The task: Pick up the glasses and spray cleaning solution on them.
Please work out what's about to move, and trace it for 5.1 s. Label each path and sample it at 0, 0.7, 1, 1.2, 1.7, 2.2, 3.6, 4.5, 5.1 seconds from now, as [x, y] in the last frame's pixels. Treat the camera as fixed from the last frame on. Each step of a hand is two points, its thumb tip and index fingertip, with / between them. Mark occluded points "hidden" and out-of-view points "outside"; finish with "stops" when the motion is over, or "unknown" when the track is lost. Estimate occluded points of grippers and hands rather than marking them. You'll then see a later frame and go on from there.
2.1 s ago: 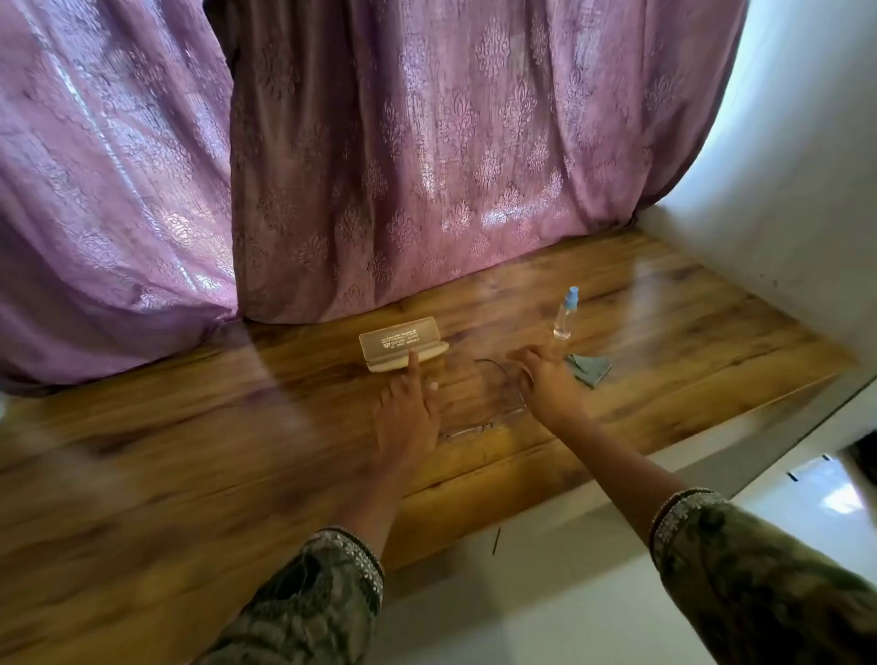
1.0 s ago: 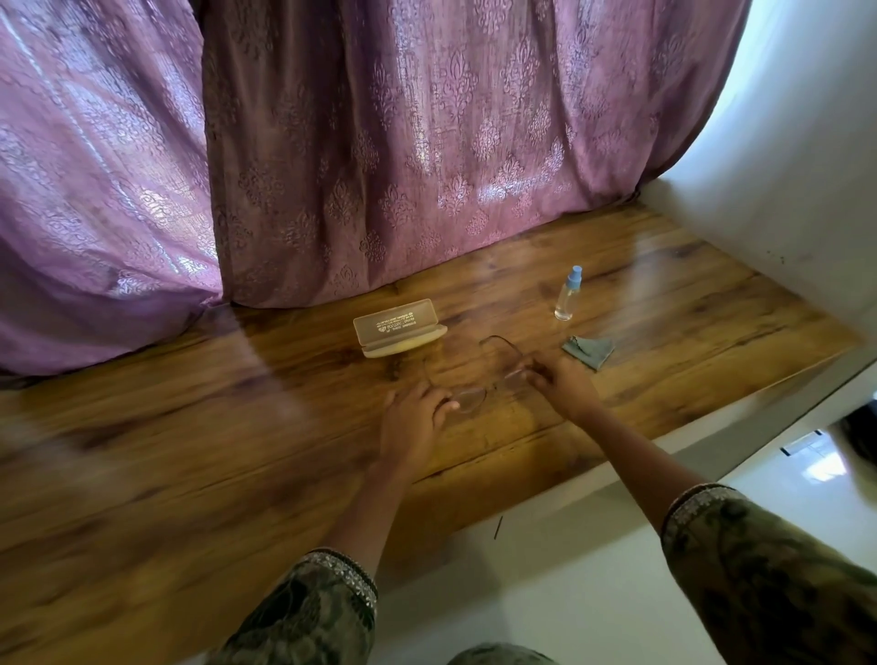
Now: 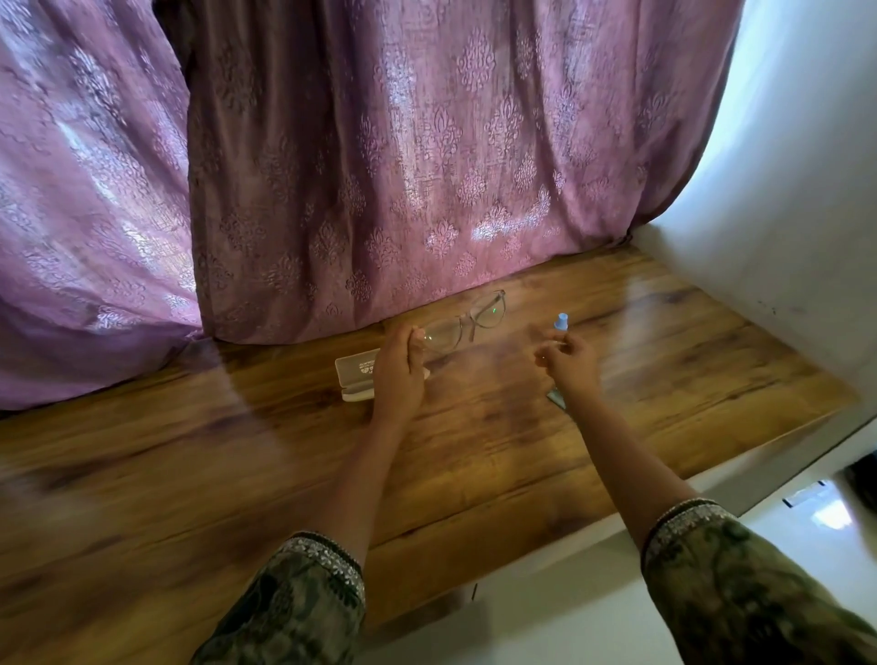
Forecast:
thin-framed eyeglasses: [465, 321] [475, 302] [472, 303] [467, 305] [451, 311] [436, 329] [401, 356] [402, 354] [412, 356]
small clear spray bottle with blue top: [556, 337] [554, 340] [553, 343] [545, 346] [523, 360] [482, 367] [419, 397] [467, 368] [476, 370]
left hand: [419, 329]/[426, 344] [430, 312]/[435, 326] [429, 313]/[434, 328] [421, 318]/[427, 334] [404, 323]/[412, 340] [382, 338]/[394, 355] [350, 355]/[368, 377] [347, 353]/[361, 376] [357, 354]/[369, 381]
right hand: [545, 351]/[543, 340] [546, 348]/[561, 333] [556, 348]/[563, 339] [546, 347]/[554, 343] [527, 354]/[521, 357] [474, 354]/[473, 325] [408, 398]/[394, 339] [458, 373]/[451, 319] [469, 373]/[463, 319]

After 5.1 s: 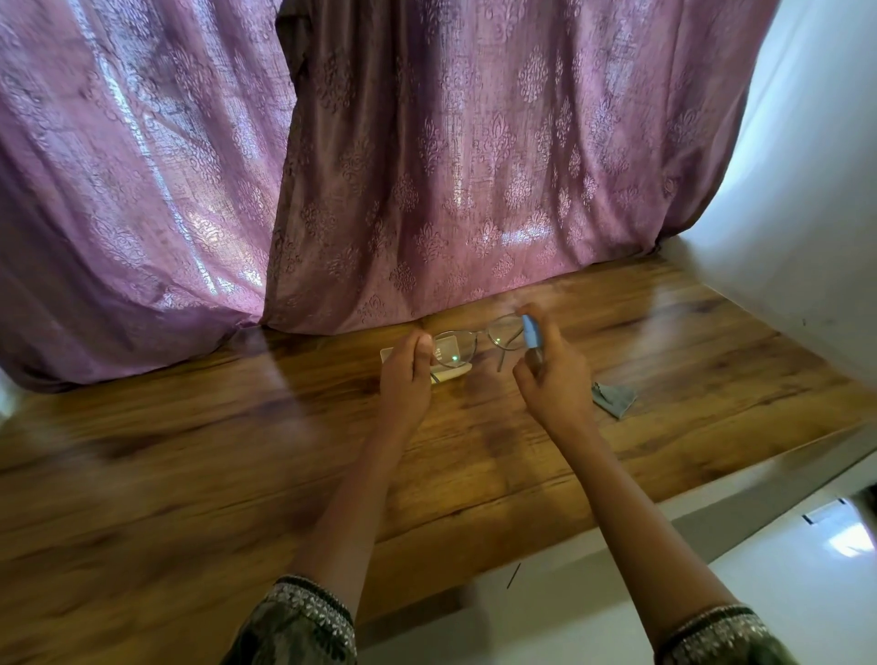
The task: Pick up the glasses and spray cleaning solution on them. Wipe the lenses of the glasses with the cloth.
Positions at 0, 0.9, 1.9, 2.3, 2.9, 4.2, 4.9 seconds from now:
thin-framed eyeglasses: [481, 337] [496, 305] [507, 292] [506, 296] [518, 301] [498, 315] [499, 320]
small clear spray bottle with blue top: [534, 355] [583, 337] [582, 344] [584, 349] stops
gray-green cleaning cloth: [612, 399] [612, 399] [612, 399] [612, 399] [615, 394] [488, 331] [474, 346]
left hand: [425, 335]/[437, 360] [441, 308]/[452, 331] [457, 296]/[468, 316] [458, 300]/[469, 319] [468, 303]/[476, 325] [445, 324]/[460, 343] [444, 324]/[457, 344]
right hand: [528, 358]/[526, 307] [573, 340]/[596, 312] [571, 353]/[585, 337] [575, 363]/[591, 339] [594, 400]/[603, 384] [479, 327]/[483, 322] [464, 350]/[466, 336]

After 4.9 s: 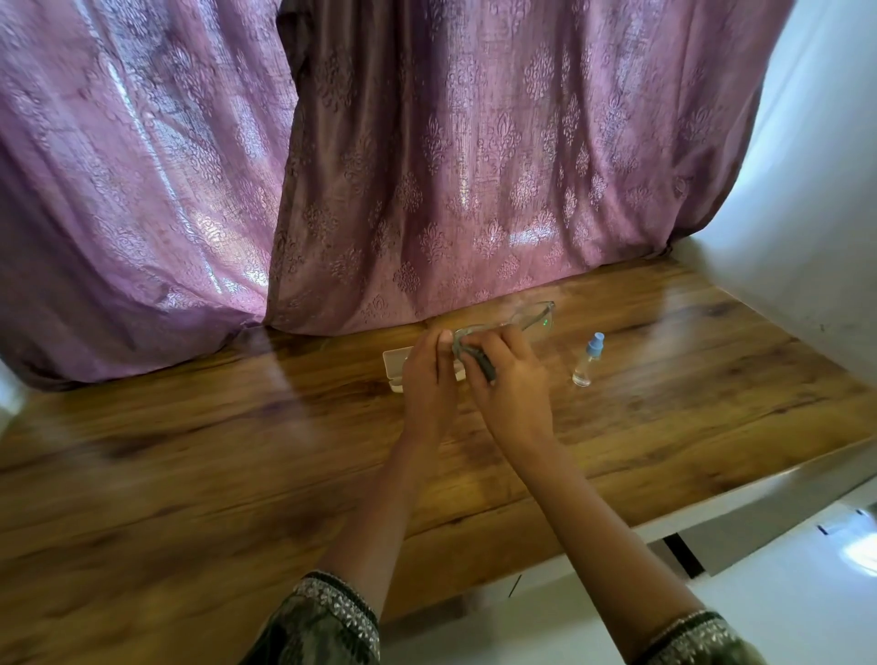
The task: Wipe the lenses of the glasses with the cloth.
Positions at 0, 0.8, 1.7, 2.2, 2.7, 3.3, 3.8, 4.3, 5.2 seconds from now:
gray-green cleaning cloth: [474, 354] [486, 365] [474, 358] [470, 353] [464, 360] [469, 370] [463, 367] [461, 369] [460, 347]
left hand: [445, 330]/[459, 350] [443, 334]/[457, 351] [445, 329]/[460, 347] [441, 329]/[457, 347] [438, 330]/[454, 349] [435, 331]/[448, 348] stops
right hand: [465, 356]/[468, 342] [481, 362]/[481, 348] [464, 360]/[467, 344] [462, 357]/[465, 340] [455, 365]/[458, 347] [460, 373]/[461, 355] [455, 368]/[456, 354] [451, 373]/[452, 360] [450, 354]/[452, 339]

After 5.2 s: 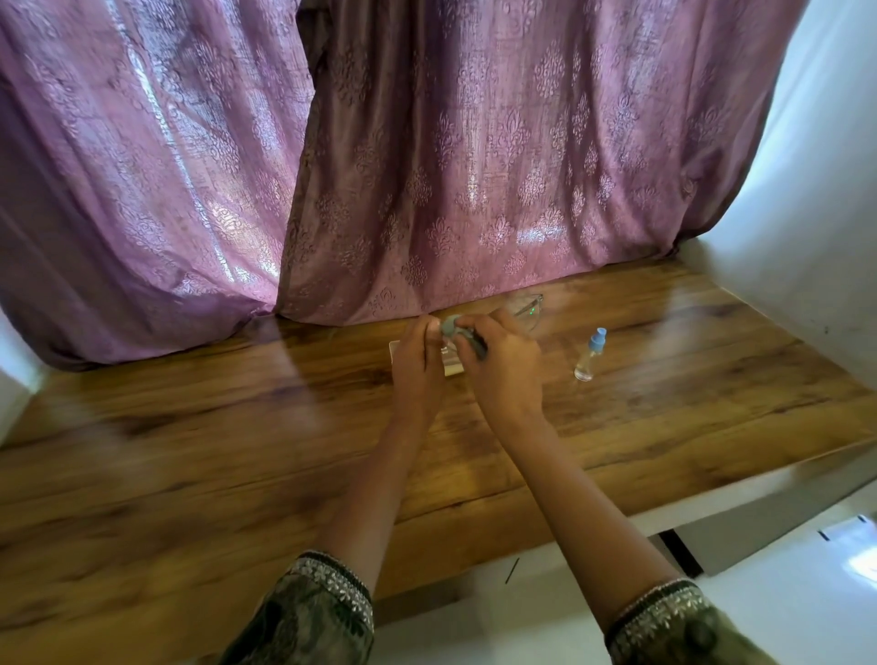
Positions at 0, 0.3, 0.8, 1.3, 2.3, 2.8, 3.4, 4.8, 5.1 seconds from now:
thin-framed eyeglasses: [492, 318] [489, 319] [491, 319] [492, 320] [484, 333] [485, 331] [486, 333] [477, 335] [473, 334]
gray-green cleaning cloth: [465, 335] [482, 339] [485, 339] [484, 335] [527, 322] [531, 327] [534, 329] [504, 329] [523, 335]
left hand: [434, 316]/[449, 333] [430, 318]/[444, 337] [433, 319]/[448, 333] [434, 321]/[449, 333] [426, 323]/[438, 348] [426, 327]/[439, 348] [427, 328]/[439, 352] [418, 329]/[429, 347] [414, 329]/[424, 349]
right hand: [455, 340]/[456, 326] [478, 340]/[480, 329] [479, 336]/[483, 326] [480, 334]/[483, 325] [519, 321]/[523, 311] [529, 327]/[530, 318] [528, 328]/[529, 316] [498, 337]/[499, 322] [520, 339]/[521, 326]

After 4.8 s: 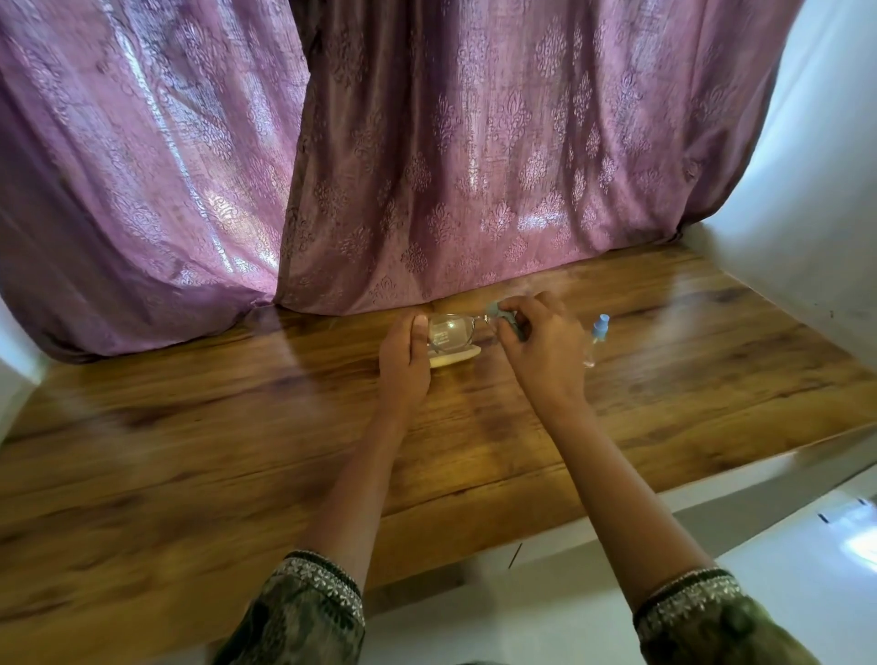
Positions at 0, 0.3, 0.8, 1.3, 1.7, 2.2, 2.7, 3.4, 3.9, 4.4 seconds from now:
gray-green cleaning cloth: [506, 317] [525, 322] [508, 334] [516, 325] [505, 331] [499, 331] [504, 336] [520, 318] [517, 317] [525, 321]
right hand: [500, 325]/[501, 309] [522, 326]/[523, 313] [510, 333]/[509, 320] [512, 327]/[510, 314] [504, 333]/[501, 320] [499, 331]/[497, 319] [497, 338]/[497, 325] [517, 317]/[517, 304] stops

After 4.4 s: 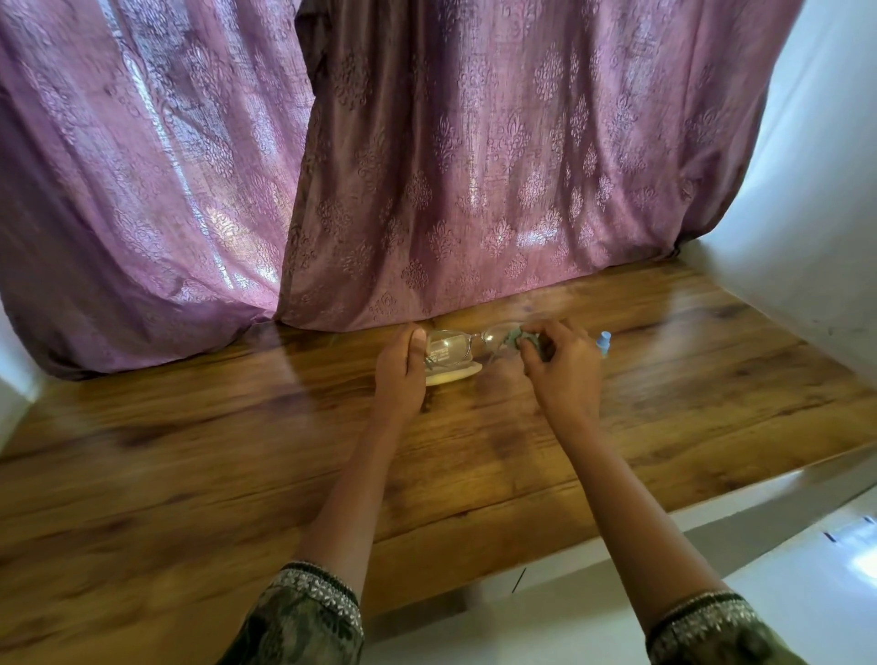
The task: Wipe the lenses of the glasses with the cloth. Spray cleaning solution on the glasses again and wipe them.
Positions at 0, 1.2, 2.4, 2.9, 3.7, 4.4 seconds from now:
thin-framed eyeglasses: [476, 341] [456, 340] [480, 336] [496, 340] [498, 336] [485, 335]
gray-green cleaning cloth: [528, 340] [558, 435] [567, 439] stops
left hand: [419, 331]/[429, 349] [390, 331]/[408, 357] [458, 322]/[456, 290] [467, 335]/[475, 323] [462, 335]/[469, 322] [441, 343]/[436, 337]
right hand: [524, 339]/[523, 326] [554, 391]/[550, 397] [537, 329]/[542, 352] [541, 328]/[543, 354] [567, 338]/[563, 341] [607, 361]/[622, 349]

